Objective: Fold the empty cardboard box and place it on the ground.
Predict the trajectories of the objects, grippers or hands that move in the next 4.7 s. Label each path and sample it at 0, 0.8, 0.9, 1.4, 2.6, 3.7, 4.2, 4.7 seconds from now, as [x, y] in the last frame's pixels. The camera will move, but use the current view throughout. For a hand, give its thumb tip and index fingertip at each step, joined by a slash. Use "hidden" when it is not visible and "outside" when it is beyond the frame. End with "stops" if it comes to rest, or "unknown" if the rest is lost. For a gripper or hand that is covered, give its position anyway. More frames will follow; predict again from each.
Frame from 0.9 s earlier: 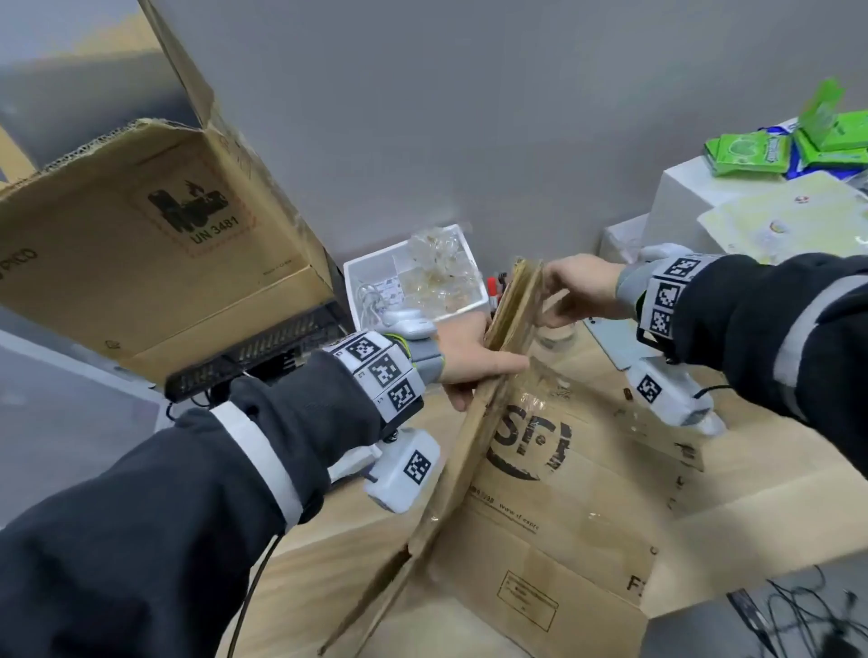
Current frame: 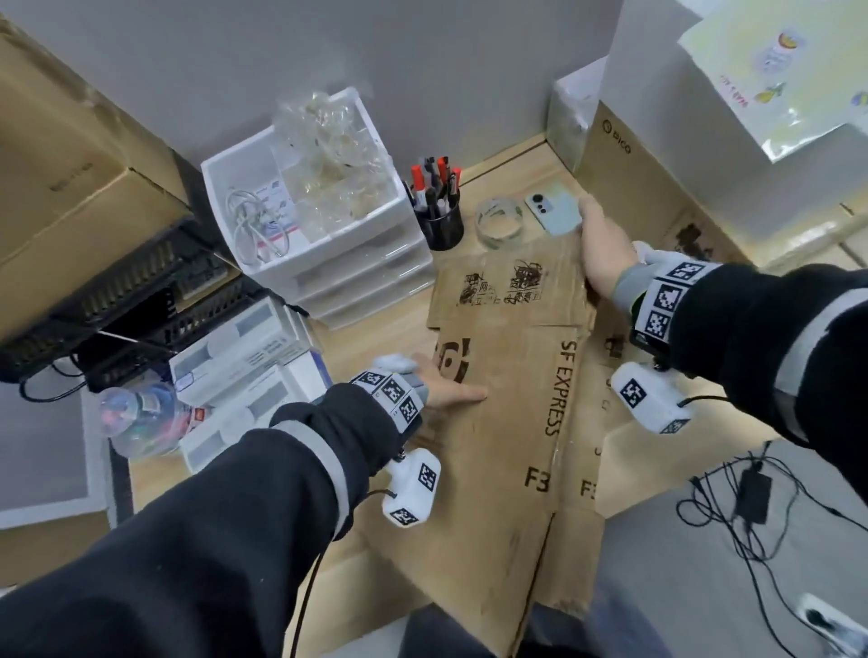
brown SF Express cardboard box: [499, 421] [495, 420] [489, 419] [449, 429] [93, 582] outside hidden hidden
left hand: [496, 390]/[441, 377] [471, 410]/[441, 394] [470, 414]/[446, 392] [420, 420]/[411, 385] [17, 628]/outside outside unknown
right hand: [585, 201]/[575, 231] [569, 308]/[599, 288] [561, 311]/[582, 274] [448, 301]/[402, 226] [115, 441]/[86, 415] outside unknown

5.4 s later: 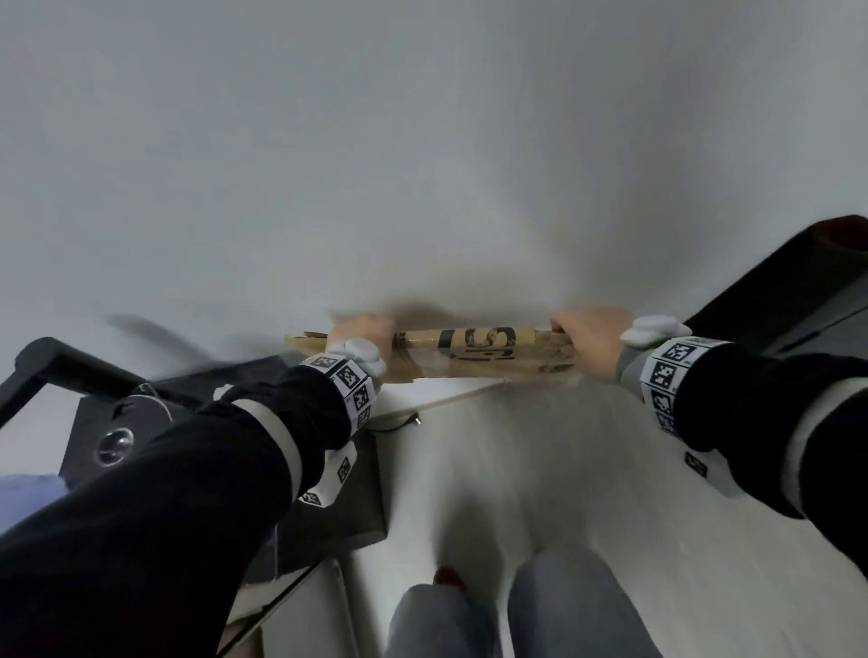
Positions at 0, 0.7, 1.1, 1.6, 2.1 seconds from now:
brown SF Express cardboard box: [454, 355] [423, 382] [428, 392] [422, 405] [424, 405]
left hand: [376, 345]/[380, 340] [373, 393]/[376, 390] [376, 400]/[380, 397] [368, 414]/[373, 420] [373, 412]/[374, 412]
right hand: [570, 344]/[569, 338] [485, 359]/[478, 353] [479, 372]/[478, 367] [466, 387]/[461, 381] [469, 386]/[464, 384]

